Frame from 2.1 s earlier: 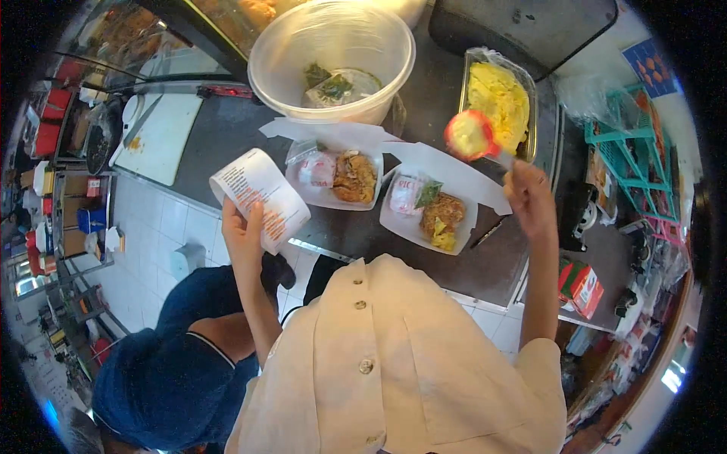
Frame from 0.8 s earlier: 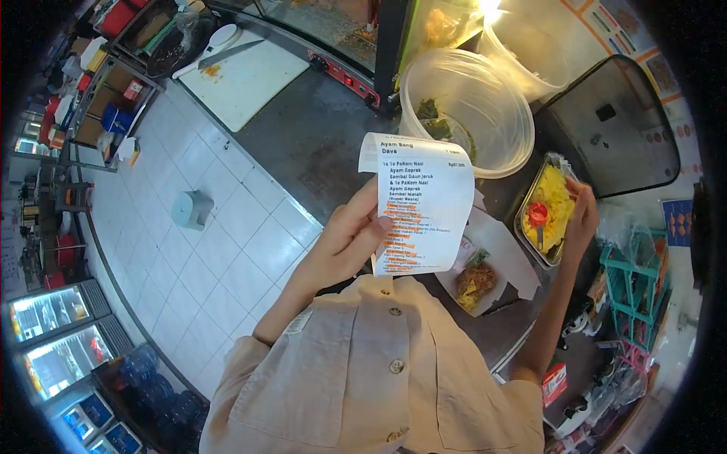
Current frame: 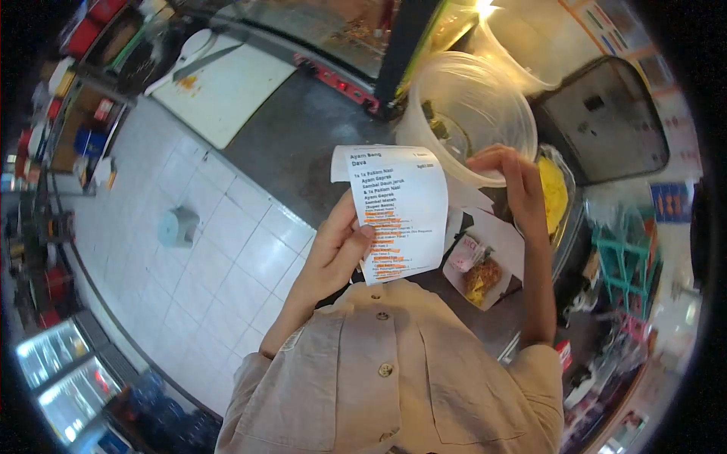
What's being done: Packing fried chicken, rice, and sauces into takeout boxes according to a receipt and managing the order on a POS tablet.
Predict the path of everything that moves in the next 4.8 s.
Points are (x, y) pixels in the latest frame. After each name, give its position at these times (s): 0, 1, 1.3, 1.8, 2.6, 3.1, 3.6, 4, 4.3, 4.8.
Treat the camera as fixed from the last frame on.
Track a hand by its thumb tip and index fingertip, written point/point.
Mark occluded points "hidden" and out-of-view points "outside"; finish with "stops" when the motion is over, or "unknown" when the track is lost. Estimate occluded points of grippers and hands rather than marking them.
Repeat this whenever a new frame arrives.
printed order receipt with orange highlights: (398, 212) (546, 310) (562, 295) (528, 295) (510, 302) (509, 303) (488, 309) stops
orange-red sauce packet: hidden hidden hidden hidden (649, 266) (643, 290) (611, 311) (594, 314) (592, 306) (589, 286)
orange-red sauce packet: hidden hidden hidden hidden (660, 272) (659, 287) (635, 316) (623, 330) (615, 325) (603, 316)
left hand: (366, 230)/(377, 182) (565, 313)/(572, 296) (573, 302)/(577, 285) (553, 308)/(545, 287) (541, 316)/(529, 297) (519, 311)/(523, 288) (573, 318)/(584, 306) (612, 325)/(611, 321) (614, 327)/(614, 323) (616, 314)/(616, 312)
right hand: (498, 150)/(474, 165) (537, 341)/(533, 337) (591, 329)/(586, 327) (639, 282)/(636, 281) (663, 274)/(662, 273) (660, 299)/(661, 292) (634, 324)/(632, 321) (621, 337)/(619, 334) (615, 330)/(616, 323) (613, 316)/(612, 310)

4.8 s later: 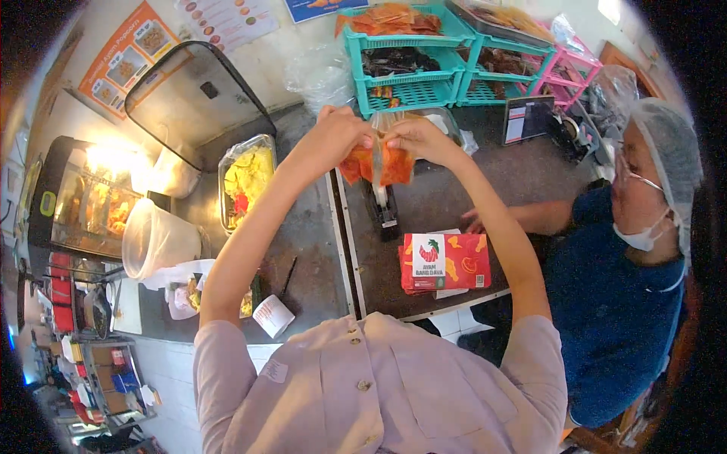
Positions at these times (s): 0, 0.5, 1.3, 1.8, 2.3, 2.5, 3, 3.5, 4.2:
printed order receipt with orange highlights: (274, 316) (274, 316) (274, 316) (286, 323) (336, 266) (327, 263) (303, 280) (311, 270) (326, 255)
orange-red sauce packet: (358, 165) (269, 161) (210, 285) (235, 292) stops
orange-red sauce packet: (394, 163) (439, 110) hidden hidden hidden hidden (413, 40) (413, 40) hidden
left hand: (365, 143)/(365, 144) (247, 148)/(249, 144) (193, 299)/(191, 292) (280, 320)/(275, 302) (318, 265)/(320, 241) (308, 262)/(305, 243) (291, 257)/(289, 259) (320, 235)/(312, 232) (320, 275)/(301, 243)
right hand: (389, 146)/(384, 142) (439, 97)/(440, 96) (320, 216)/(313, 201) (369, 264)/(364, 263) (482, 148)/(474, 150) (468, 106)/(465, 107) (464, 80)/(463, 80) (455, 79)/(454, 80) (456, 101)/(457, 98)

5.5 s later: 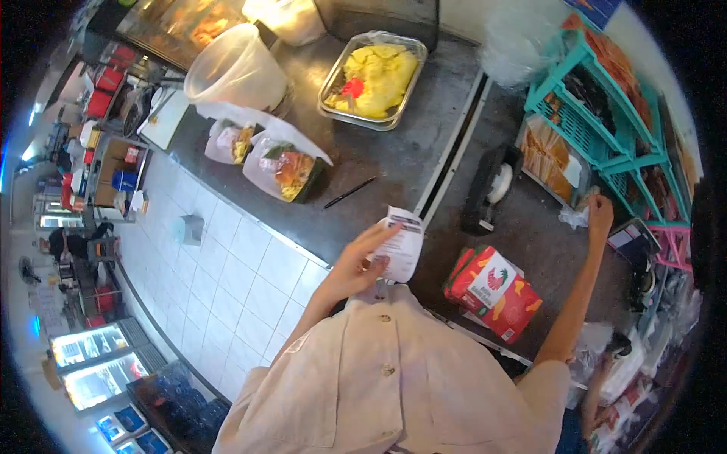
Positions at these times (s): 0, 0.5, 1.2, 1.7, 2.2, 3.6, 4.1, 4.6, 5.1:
printed order receipt with orange highlights: (399, 244) (276, 253) (288, 175) (357, 201) (353, 208) stops
red takeout box with chicken meal: (281, 169) (281, 169) (281, 169) (281, 169) (281, 169) (281, 169) (281, 169) (278, 163) (302, 192)
small clear sambal packet: (586, 200) (320, 176) (270, 145) (270, 145) (270, 145) (270, 145) (270, 145) (270, 145) hidden
black pen: (349, 193) hidden hidden (399, 238) (392, 225) (382, 247) (395, 261) (426, 189) (426, 189)
left hand: (385, 258)/(399, 223) (283, 258)/(296, 237) (289, 181)/(316, 130) (355, 207)/(364, 179) (347, 230)/(365, 180) unknown
right hand: (593, 198)/(594, 199) (268, 167)/(277, 167) (383, 221)/(389, 217) (386, 241)/(393, 229) (372, 218)/(381, 208) (360, 231)/(360, 242) (374, 235)/(374, 238) (297, 188)/(311, 181) (332, 217)/(338, 202)

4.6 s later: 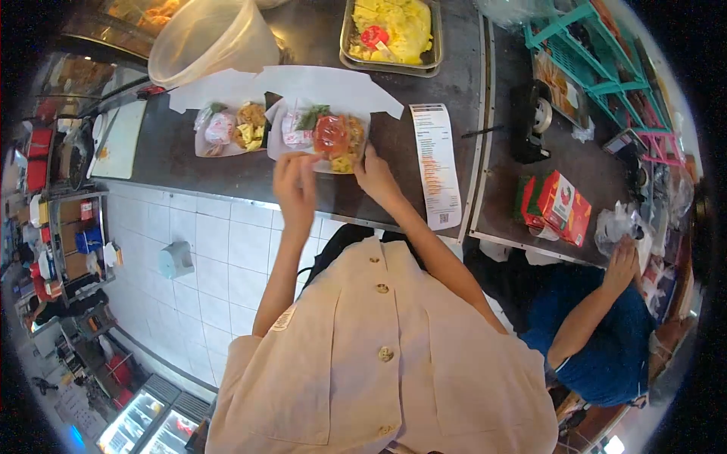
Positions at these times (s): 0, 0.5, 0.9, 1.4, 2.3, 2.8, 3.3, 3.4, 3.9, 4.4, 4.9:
red takeout box with chicken meal: (319, 137) (366, 162) (367, 161) (363, 166) (370, 168) (367, 166) (368, 174) (365, 173) (373, 168) (374, 154) (373, 150)
left hand: (314, 161)/(315, 152) (302, 142)/(295, 141) (315, 142)/(311, 157) (299, 155)/(278, 154) (331, 168)/(315, 156) (331, 176)/(321, 150) (338, 195)/(327, 160) (348, 206)/(343, 164) (360, 203)/(367, 172) (368, 191)/(372, 164) (368, 189)/(371, 163)
right hand: (360, 160)/(368, 148) (415, 180)/(411, 163) (415, 176)/(414, 167) (428, 165)/(435, 152) (406, 171)/(415, 156) (410, 176)/(416, 145) (399, 193)/(393, 163) (393, 201)/(383, 169) (440, 163)/(437, 150) (545, 126)/(535, 138) (521, 171)/(521, 188)

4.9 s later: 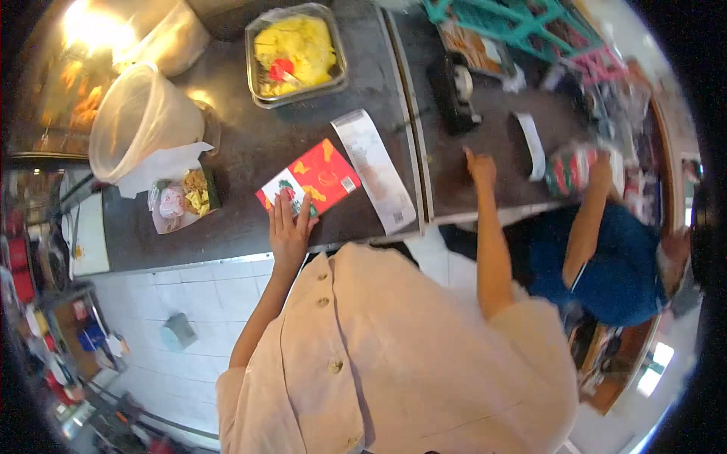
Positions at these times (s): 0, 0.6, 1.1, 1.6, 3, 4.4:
red takeout box with chicken meal: (309, 183) (306, 181) (297, 220) stops
red takeout box with chicken meal: (183, 200) (183, 200) (183, 200) (194, 225) (291, 183) (290, 182)
left hand: (315, 221)/(309, 198) (315, 218)/(316, 196) (169, 245)/(165, 240) (167, 252)/(172, 261) (243, 196)/(230, 189) (285, 226)/(290, 192)
right hand: (462, 148)/(469, 165) (327, 205)/(336, 224) (226, 211)/(239, 221) (245, 210)/(250, 211) (332, 168)/(334, 155) (345, 184)/(338, 160)

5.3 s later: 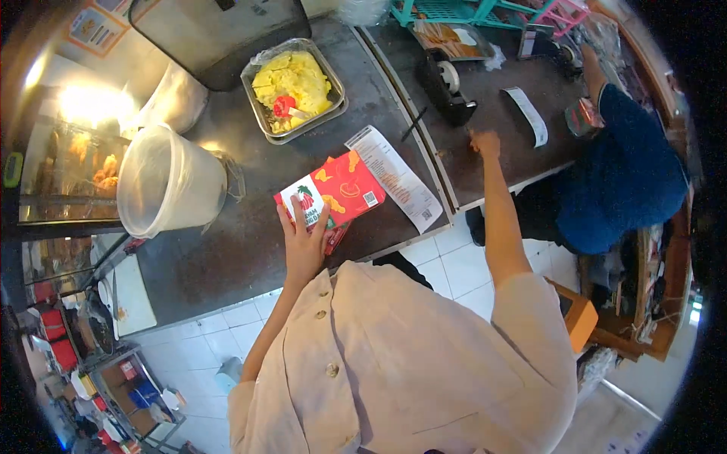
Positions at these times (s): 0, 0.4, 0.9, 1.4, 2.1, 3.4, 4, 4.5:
printed order receipt with orange highlights: (396, 178) (396, 178) (396, 178) (385, 187) (499, 132) stops
red takeout box with chicken meal: (331, 194) (331, 191) (329, 192) (256, 214) (322, 208) (501, 151) stops
left hand: (329, 237)/(330, 212) (339, 227)/(332, 203) (339, 229)/(341, 202) (280, 250)/(250, 207) (299, 225)/(276, 204) (396, 144)/(397, 144) (357, 155)/(354, 155) (341, 173)/(350, 192)
right hand: (471, 135)/(480, 142) (353, 206)/(361, 227) (379, 200)/(391, 199) (386, 181)/(386, 173) (385, 185)/(385, 183) (517, 70)/(517, 68) (505, 59)/(514, 61) (519, 18)/(525, 17)

